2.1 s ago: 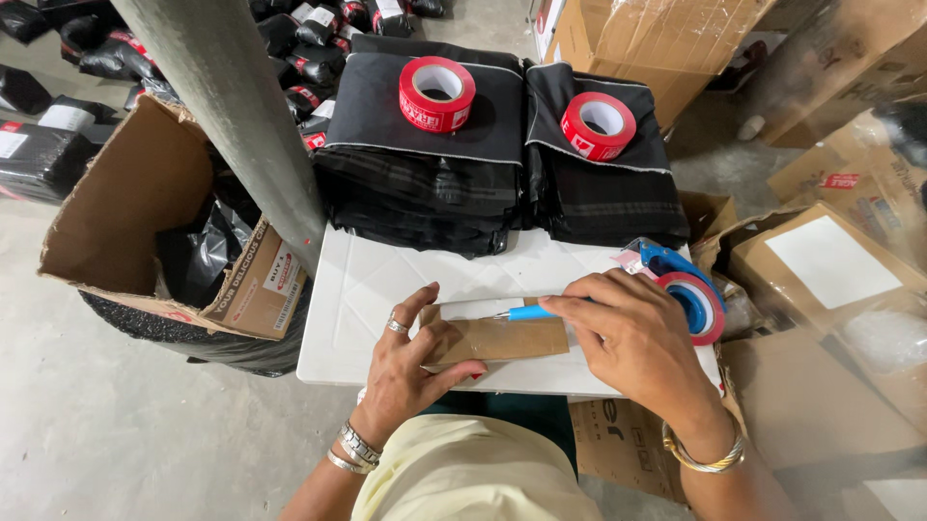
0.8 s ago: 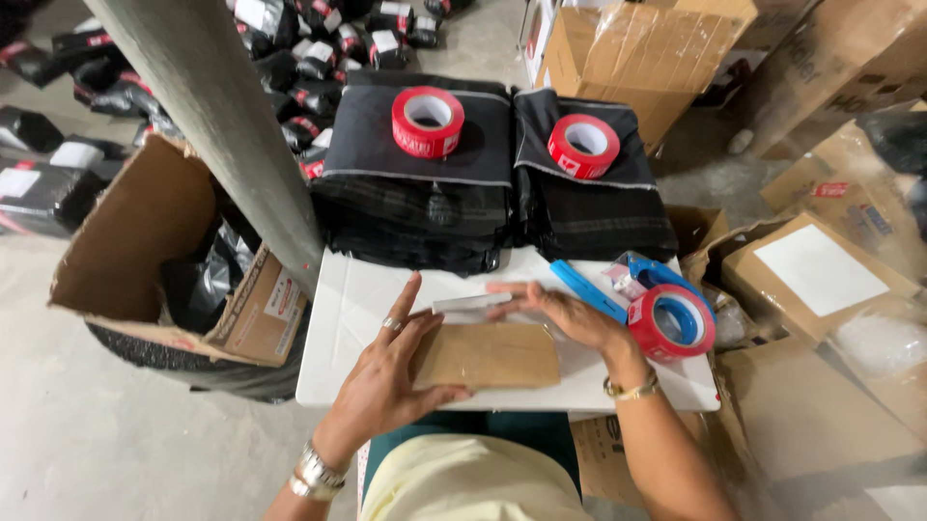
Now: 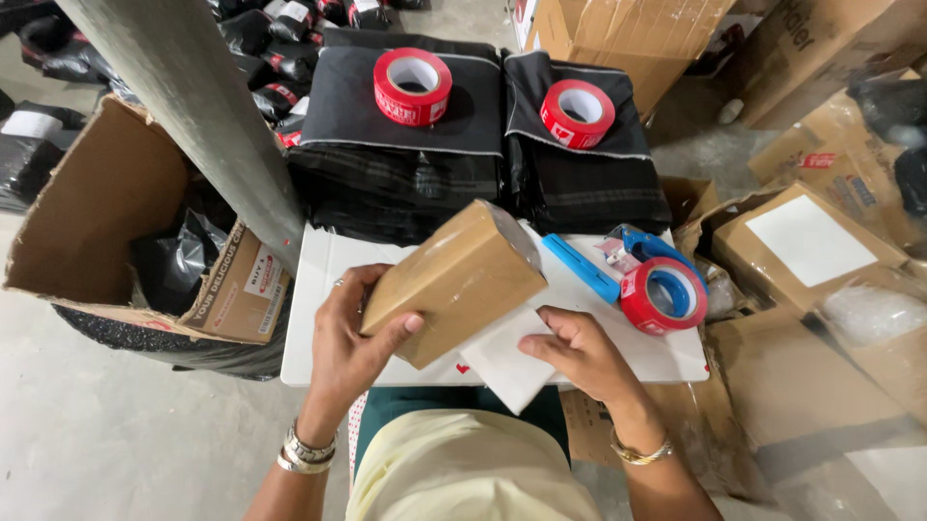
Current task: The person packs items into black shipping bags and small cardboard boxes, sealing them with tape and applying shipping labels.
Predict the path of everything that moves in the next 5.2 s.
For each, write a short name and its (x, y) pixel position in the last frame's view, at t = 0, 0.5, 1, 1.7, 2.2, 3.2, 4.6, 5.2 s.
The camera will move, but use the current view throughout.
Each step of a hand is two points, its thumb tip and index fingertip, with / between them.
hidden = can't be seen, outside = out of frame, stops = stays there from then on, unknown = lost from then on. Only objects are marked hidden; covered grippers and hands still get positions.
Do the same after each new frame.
small brown cardboard box: (455, 282) (413, 263) (404, 269) (455, 303) (566, 301) (551, 333) (599, 300) (555, 315)
white shipping label: (510, 359) (556, 355) (569, 357) (621, 399) stops
black plastic shipping bag: hidden hidden hidden hidden hidden (595, 188) (453, 211) (382, 238)
left hand: (423, 318)/(394, 272) (410, 306)/(353, 263) (402, 313)/(343, 267) (442, 342)/(393, 278) (534, 335)/(565, 280) (590, 167)/(594, 163) (428, 319)/(469, 280) (464, 312)/(485, 260)
right hand: (530, 353)/(528, 334) (580, 356)/(578, 329) (579, 371)/(543, 325) (563, 320)/(553, 265) (647, 294)/(580, 290) (633, 326)/(583, 295) (671, 329)/(633, 295) (577, 380)/(616, 316)

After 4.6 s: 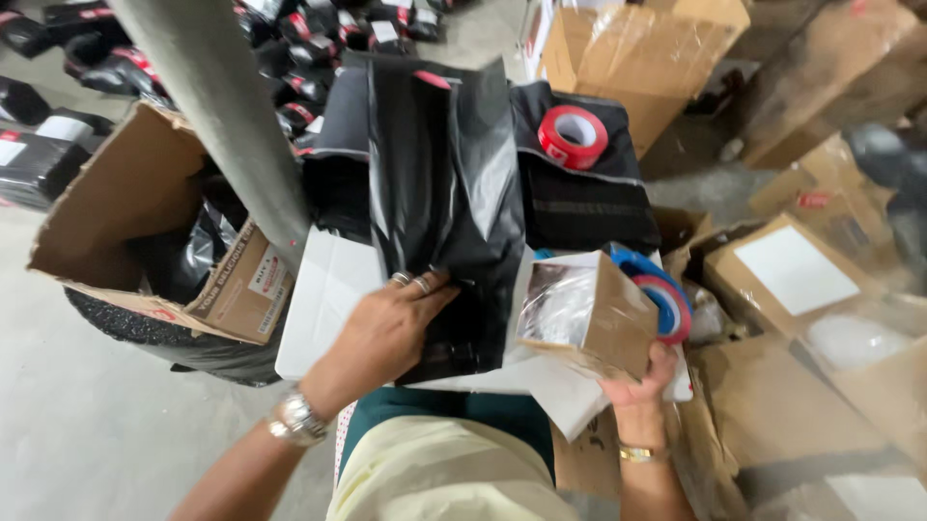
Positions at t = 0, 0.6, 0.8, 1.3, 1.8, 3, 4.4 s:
small brown cardboard box: (587, 314) (538, 322) (518, 333) (525, 337) (507, 328) (504, 342) (492, 347)
black plastic shipping bag: (442, 217) (375, 241) (383, 258) (400, 240) (459, 178) (429, 305) (495, 245)
left hand: (414, 318)/(455, 283) (450, 316)/(473, 266) (442, 313)/(467, 255) (475, 340)/(510, 294) (440, 294)/(436, 235) (494, 319)/(489, 266) (454, 343)/(439, 273)
right hand: (655, 344)/(620, 311) (557, 385)/(597, 325) (534, 397)/(567, 341) (531, 359)/(542, 323) (550, 340)/(538, 338) (497, 373)/(522, 317) (544, 314)/(510, 297)

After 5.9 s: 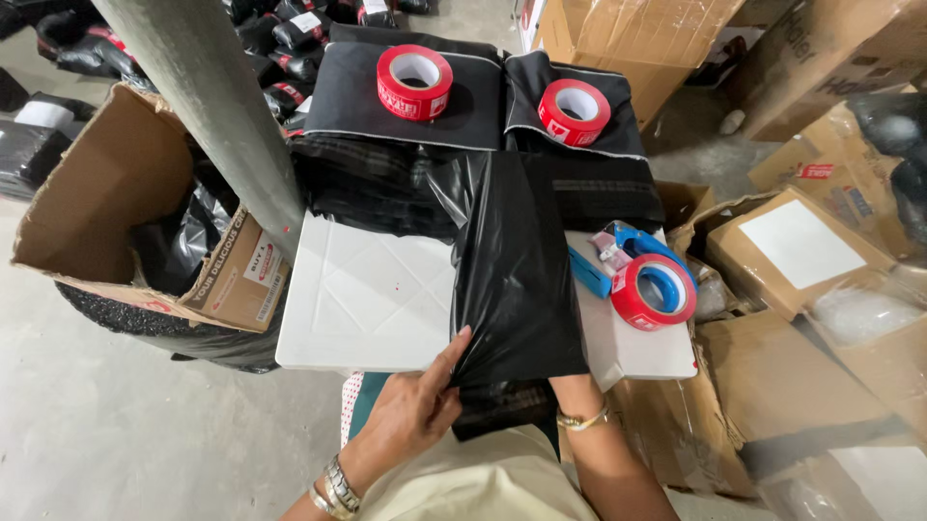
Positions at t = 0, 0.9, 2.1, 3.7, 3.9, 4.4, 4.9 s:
black plastic shipping bag: (510, 282) (500, 292) (483, 292) (483, 300) (483, 298) (479, 298) (483, 311)
left hand: (448, 393)/(458, 320) (424, 211)/(422, 232) (407, 372)/(415, 361) (399, 395)/(415, 350) (398, 393)/(415, 349) (377, 352)/(428, 308) (392, 365)/(417, 355)
right hand: (554, 289)/(530, 267) (561, 312)/(536, 290) (563, 368)/(567, 331) unknown

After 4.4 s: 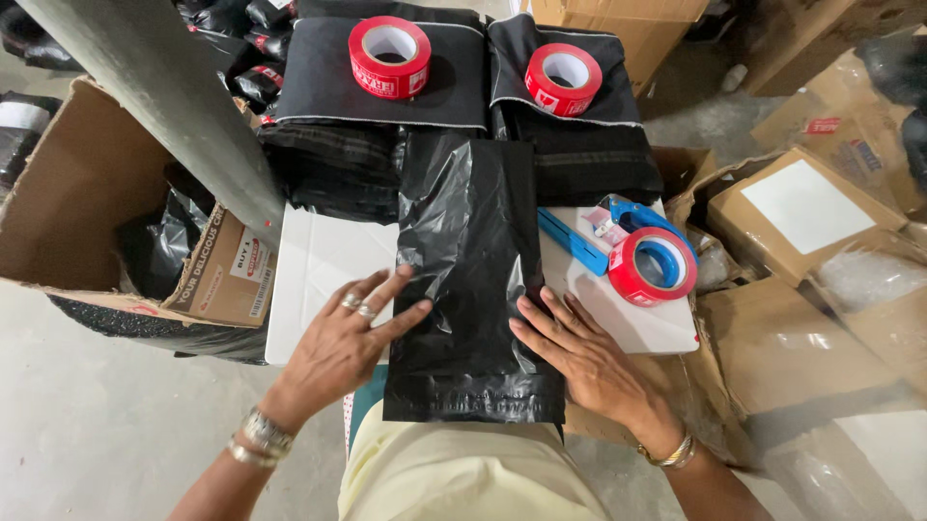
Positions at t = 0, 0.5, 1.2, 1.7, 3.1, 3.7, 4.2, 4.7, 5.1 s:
black plastic shipping bag: (471, 282) (475, 296) (464, 276) (445, 286) (435, 282) (449, 274) (433, 266) (451, 278) (436, 278)
left hand: (369, 343)/(418, 296) (384, 357)/(408, 345) (363, 287)/(382, 326) (412, 284)/(367, 241) (418, 298)/(405, 233) (406, 259)/(383, 260) (462, 328)/(487, 291) (440, 324)/(440, 246) (397, 317)/(377, 240)
right hand: (563, 356)/(514, 319) (577, 355)/(560, 327) (537, 242)/(553, 253) (460, 285)/(503, 208) (472, 331)/(491, 260) (491, 257)/(510, 248) (495, 238)/(520, 243) (499, 257)/(505, 217) (474, 317)/(460, 244)

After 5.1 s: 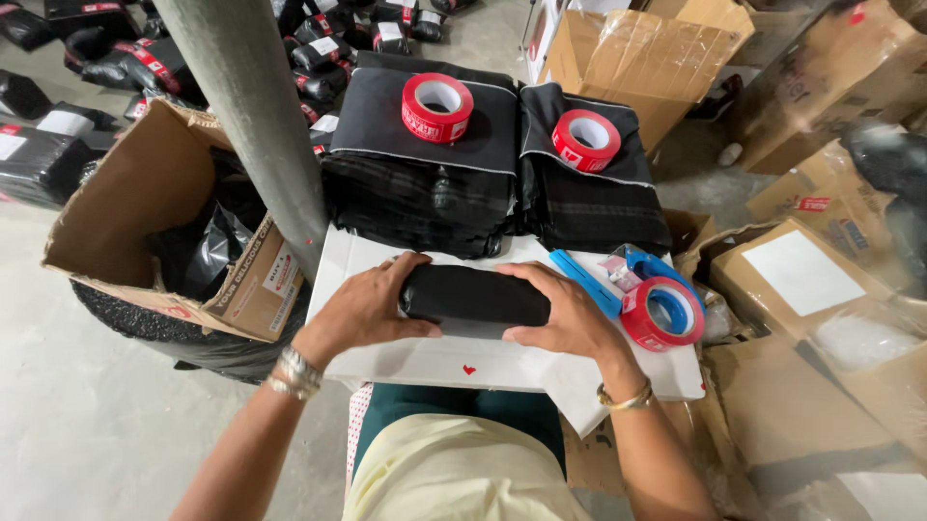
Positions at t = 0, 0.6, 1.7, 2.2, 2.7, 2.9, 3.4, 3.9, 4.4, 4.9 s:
black plastic shipping bag: (474, 301) (487, 292) (464, 312) (459, 315) (479, 284) (475, 269) (510, 253) (523, 230) (507, 273) (493, 283)
blue tape dispenser with red tape: (656, 302) (656, 302) (514, 262) (484, 290) (591, 359) (662, 403) (628, 372) (666, 299) (688, 306) (695, 312)
left hand: (434, 334)/(422, 263) (486, 356)/(437, 282) (490, 348)/(418, 271) (489, 341)/(438, 283) (466, 308)/(431, 277) (437, 282)/(429, 272) (424, 278)/(457, 284) (414, 271)/(477, 255) (427, 295)/(435, 266) (448, 327)/(419, 272)
right hand: (507, 339)/(500, 271) (551, 385)/(546, 367) (539, 267)/(557, 216) (509, 299)/(511, 249) (612, 380)/(631, 331) (682, 424)/(707, 375) (624, 387)/(617, 350) (673, 319)/(677, 276) (692, 311)/(699, 294) (623, 358)/(631, 331)

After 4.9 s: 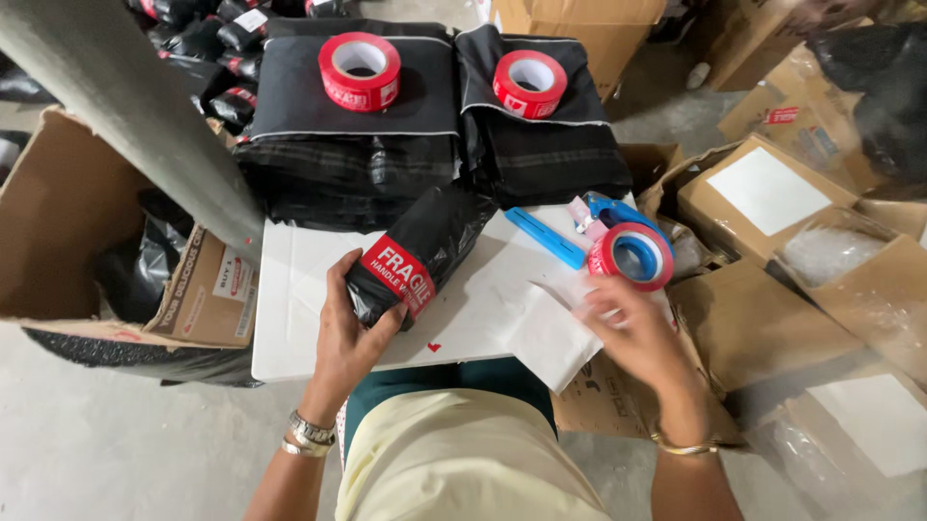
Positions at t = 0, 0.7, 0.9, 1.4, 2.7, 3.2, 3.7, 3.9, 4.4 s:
white shipping label: (552, 337) (537, 331) (506, 316) (508, 325) (504, 340) (489, 349) (437, 286) (421, 265) (433, 279)
white label backing sheet: hidden hidden hidden hidden hidden hidden (530, 287) (590, 246) (681, 124)
black plastic shipping bag: (420, 256) (401, 264) stops
left hand: (399, 306)/(360, 252) (422, 348)/(426, 338) (481, 351)/(487, 323) (506, 349)/(501, 274) (504, 367)/(511, 283) (484, 327)/(504, 303) (384, 287)/(406, 296) (343, 284)/(372, 287) (366, 284)/(401, 267)
right hand: (587, 306)/(593, 278) (556, 325)/(555, 284) (553, 337)/(555, 296) (498, 336)/(512, 333) (518, 326)/(519, 323) (508, 332)/(510, 330) (587, 302)/(579, 295) (707, 250)/(694, 249) (679, 147)/(679, 136)

